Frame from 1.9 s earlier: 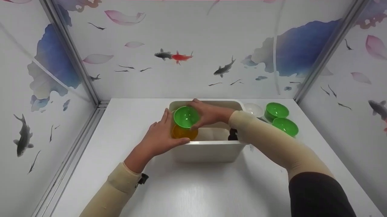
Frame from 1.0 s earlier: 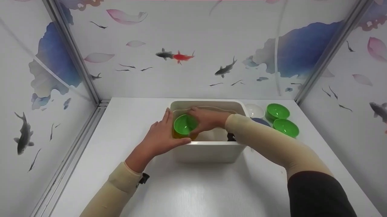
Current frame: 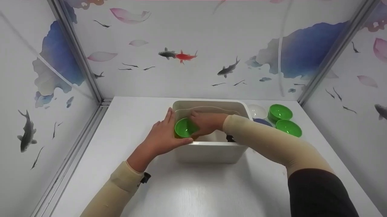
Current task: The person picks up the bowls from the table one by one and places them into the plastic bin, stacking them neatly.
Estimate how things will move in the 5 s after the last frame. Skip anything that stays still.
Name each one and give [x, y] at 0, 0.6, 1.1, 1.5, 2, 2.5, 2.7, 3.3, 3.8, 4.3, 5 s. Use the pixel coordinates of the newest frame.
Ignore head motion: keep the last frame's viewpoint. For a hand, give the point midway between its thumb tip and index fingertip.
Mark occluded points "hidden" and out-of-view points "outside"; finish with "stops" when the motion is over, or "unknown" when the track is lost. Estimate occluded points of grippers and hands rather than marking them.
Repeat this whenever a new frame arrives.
right hand: [190, 127] [193, 131] [194, 132] [194, 132] [199, 126] [209, 109] [217, 108] [247, 115] [259, 124] [264, 128] [278, 128]

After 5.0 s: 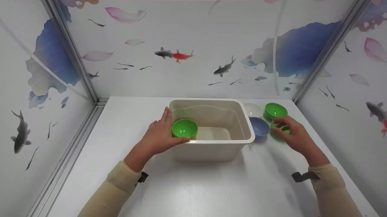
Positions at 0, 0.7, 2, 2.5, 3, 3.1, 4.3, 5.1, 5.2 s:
green bowl: [281, 128] [281, 128] [282, 128] [282, 127] [282, 127] [282, 126] [284, 123] [284, 119] [283, 118]
right hand: [273, 126] [288, 125] [288, 127] [289, 128] [287, 128] [287, 128] [288, 125] [286, 121] [286, 120]

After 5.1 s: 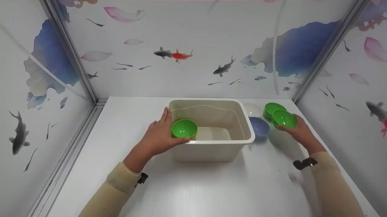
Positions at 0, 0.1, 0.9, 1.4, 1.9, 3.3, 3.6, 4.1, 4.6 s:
green bowl: [284, 119] [283, 119] [273, 111] [268, 109] [265, 108] [256, 104] [249, 104] [240, 104] [232, 104]
right hand: [286, 121] [286, 119] [276, 112] [271, 110] [268, 109] [258, 106] [252, 106] [244, 105] [236, 106]

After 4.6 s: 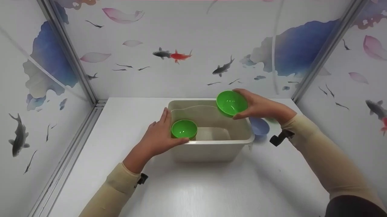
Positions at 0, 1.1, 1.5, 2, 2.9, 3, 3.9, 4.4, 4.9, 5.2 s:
green bowl: [232, 104] [217, 102] [210, 103] [202, 103] [190, 113] [189, 115] [185, 124] [183, 126] stops
right hand: [236, 106] [220, 104] [214, 105] [206, 106] [194, 115] [193, 117] [188, 124] [186, 127] stops

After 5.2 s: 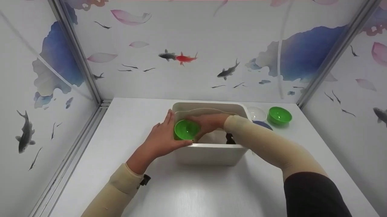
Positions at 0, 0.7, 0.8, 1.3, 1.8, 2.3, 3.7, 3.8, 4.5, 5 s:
right hand: [190, 132] [190, 131] [191, 131] [201, 120] [219, 107] [251, 110] [265, 129] stops

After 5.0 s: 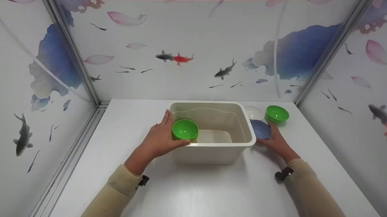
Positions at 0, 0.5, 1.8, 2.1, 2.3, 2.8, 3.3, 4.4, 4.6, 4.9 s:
blue bowl: [260, 130] [259, 130] [261, 128] [263, 124] [263, 123] [264, 119] [267, 113] [264, 108] [263, 108] [260, 107]
right hand: [263, 129] [262, 128] [263, 129] [265, 125] [267, 125] [268, 120] [271, 114] [268, 109] [267, 109] [264, 108]

